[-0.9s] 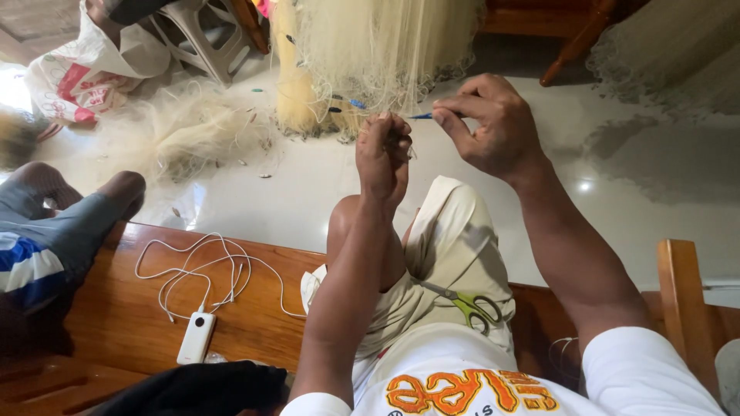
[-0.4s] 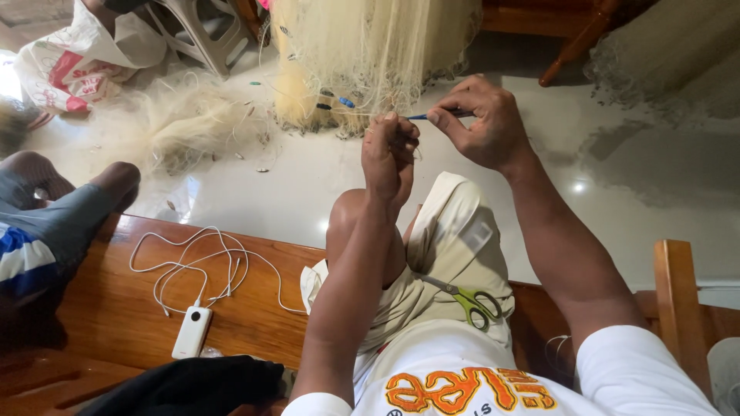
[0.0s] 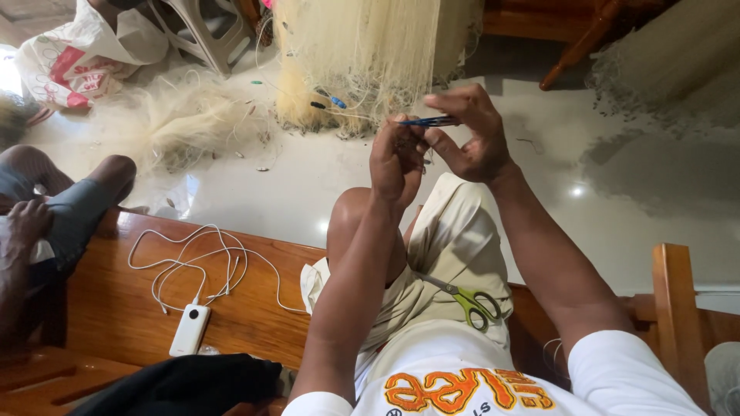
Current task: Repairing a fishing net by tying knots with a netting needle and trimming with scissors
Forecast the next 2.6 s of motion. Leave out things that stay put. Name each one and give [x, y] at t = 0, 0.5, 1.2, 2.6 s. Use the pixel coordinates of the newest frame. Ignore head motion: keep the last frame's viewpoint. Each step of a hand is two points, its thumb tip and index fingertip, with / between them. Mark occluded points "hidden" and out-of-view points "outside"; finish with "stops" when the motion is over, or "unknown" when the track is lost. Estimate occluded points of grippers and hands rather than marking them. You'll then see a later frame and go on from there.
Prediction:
blue netting needle: [430, 121] [413, 120] [490, 131] [430, 109]
left hand: [404, 119]/[406, 131] [412, 118]/[415, 124] [397, 108]/[401, 115] [397, 118]/[401, 127]
right hand: [425, 130]/[424, 99] [414, 124]/[409, 110] [474, 144]/[481, 126] [428, 104]/[433, 98]

